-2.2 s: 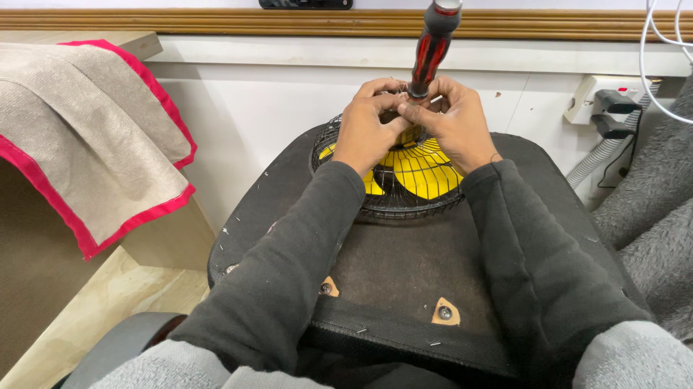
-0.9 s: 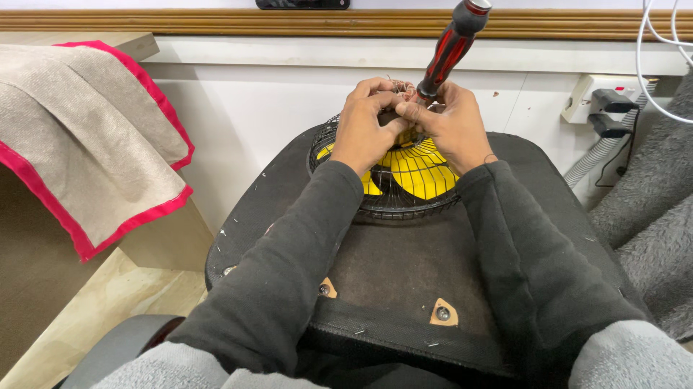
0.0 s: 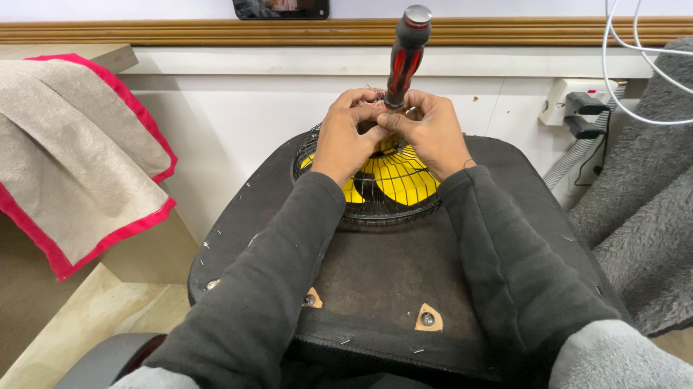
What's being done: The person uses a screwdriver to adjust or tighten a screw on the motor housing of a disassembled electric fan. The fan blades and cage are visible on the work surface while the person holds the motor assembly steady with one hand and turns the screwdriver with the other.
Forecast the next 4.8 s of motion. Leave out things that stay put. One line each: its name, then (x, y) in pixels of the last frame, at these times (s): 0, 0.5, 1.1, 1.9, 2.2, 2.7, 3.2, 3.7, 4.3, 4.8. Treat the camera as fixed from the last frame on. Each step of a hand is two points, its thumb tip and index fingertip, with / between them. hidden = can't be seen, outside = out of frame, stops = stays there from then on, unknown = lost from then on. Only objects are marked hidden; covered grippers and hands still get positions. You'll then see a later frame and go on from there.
red and black screwdriver: (403, 71) (407, 71) (392, 69) (387, 71) (395, 69) (403, 66) (391, 70) (408, 71) (413, 65) (405, 70)

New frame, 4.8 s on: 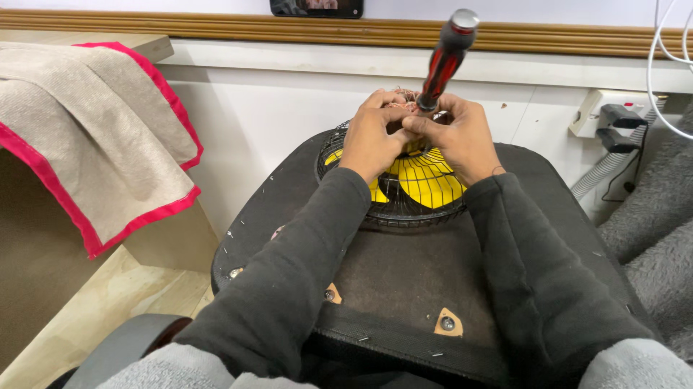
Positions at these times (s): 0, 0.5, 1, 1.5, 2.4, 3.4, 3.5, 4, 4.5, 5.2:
red and black screwdriver: (440, 73) (434, 75) (437, 75) (434, 80) (452, 72) (422, 68) (422, 68) (429, 68) (439, 71) (443, 75)

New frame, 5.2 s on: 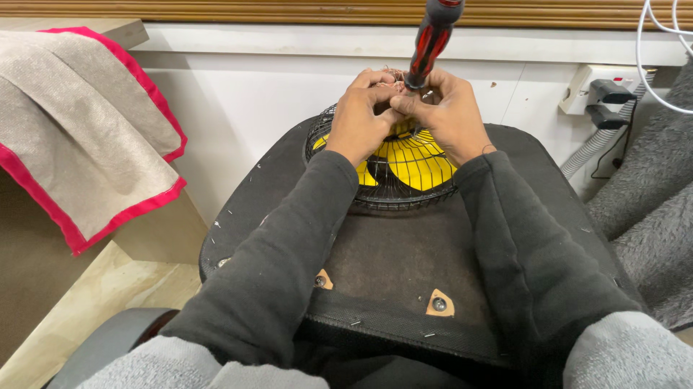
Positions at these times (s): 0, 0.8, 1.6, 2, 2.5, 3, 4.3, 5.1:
red and black screwdriver: (427, 50) (433, 51) (429, 51) (409, 48) (420, 51) (518, 42) (506, 42) (456, 39)
left hand: (402, 112)/(404, 93) (404, 113)/(400, 98) (407, 122)/(401, 98) (405, 111)/(399, 98) (406, 116)/(402, 95) (414, 126)/(362, 68) (424, 130)/(365, 86) (393, 134)/(384, 86)
right hand: (399, 101)/(405, 90) (398, 99)/(406, 86) (400, 99)/(412, 94) (398, 101)/(396, 93) (400, 100)/(404, 96) (471, 61)/(456, 72) (461, 60)/(446, 77) (428, 67)/(418, 74)

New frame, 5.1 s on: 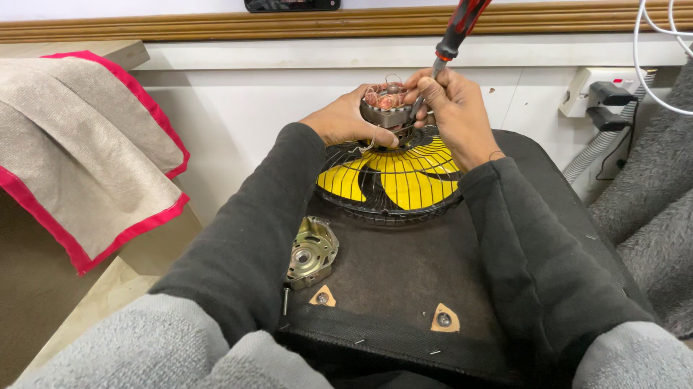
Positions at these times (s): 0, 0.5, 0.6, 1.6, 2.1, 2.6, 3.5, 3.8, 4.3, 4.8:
red and black screwdriver: (447, 51) (433, 51) (433, 49) (447, 49) (444, 47) (487, 47) (504, 74) (506, 75) (503, 82) (490, 121)
caged yellow-blade fan with exposed motor: (390, 162) (387, 162) (386, 161) (383, 160) (381, 161) (382, 160) (378, 151) stops
left hand: (389, 145)/(380, 97) (412, 127)/(398, 93) (420, 119)/(403, 91) (417, 106)/(419, 102) (418, 108)/(418, 106) (415, 136)/(415, 92) (407, 111)/(366, 68) (404, 114)/(369, 74) (394, 112)/(365, 71) (385, 115)/(365, 77)
right hand: (421, 79)/(411, 86) (413, 89)/(408, 95) (413, 87)/(407, 91) (419, 80)/(414, 81) (415, 81)/(411, 82) (450, 73)/(443, 78) (452, 93)/(444, 95) (454, 94)/(444, 94) (441, 96)/(437, 96) (422, 128)/(422, 118)

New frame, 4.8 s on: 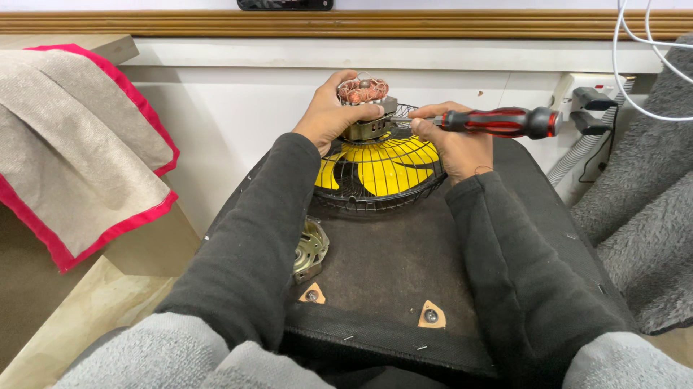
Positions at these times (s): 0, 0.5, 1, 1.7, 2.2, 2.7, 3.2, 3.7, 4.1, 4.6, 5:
red and black screwdriver: (482, 122) (480, 130) (483, 134) (478, 128) (477, 121) (469, 108) (468, 119) (477, 135) (477, 131) (476, 131) (474, 121)
caged yellow-blade fan with exposed motor: (370, 152) (370, 152) (366, 148) (368, 148) (360, 145) stops
left hand: (378, 114)/(359, 75) (391, 107)/(366, 69) (415, 123)/(420, 116) (413, 124)/(411, 117) (411, 120)/(412, 115) (408, 119)/(409, 112) (409, 122)/(410, 116) (416, 126)/(415, 123) (416, 122)/(417, 118) (416, 123)/(415, 120) (409, 119)/(412, 115)
right hand: (415, 127)/(415, 118) (414, 129)/(415, 123) (419, 129)/(424, 123) (522, 95)/(503, 110) (512, 94)/(499, 114) (510, 101)/(525, 85) (528, 100)/(518, 104) (544, 117)/(529, 130) (547, 107)/(534, 124) (547, 107)/(539, 123) (549, 103)/(515, 115)

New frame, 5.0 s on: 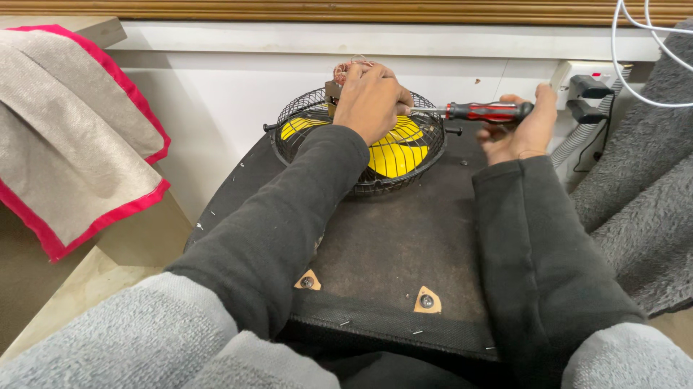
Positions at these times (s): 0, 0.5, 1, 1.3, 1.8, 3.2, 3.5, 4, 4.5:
red and black screwdriver: (471, 111) (468, 104) (466, 103) (463, 111) (459, 116) (469, 108) (460, 120) (461, 123) (463, 114)
right hand: (546, 93)/(511, 105) (526, 91)/(520, 91) (526, 95)/(516, 94) (522, 99)/(507, 101) (506, 98)/(502, 117) (524, 105)/(521, 96) (519, 105)/(501, 134) (517, 102)/(503, 125) (520, 87)/(515, 112)

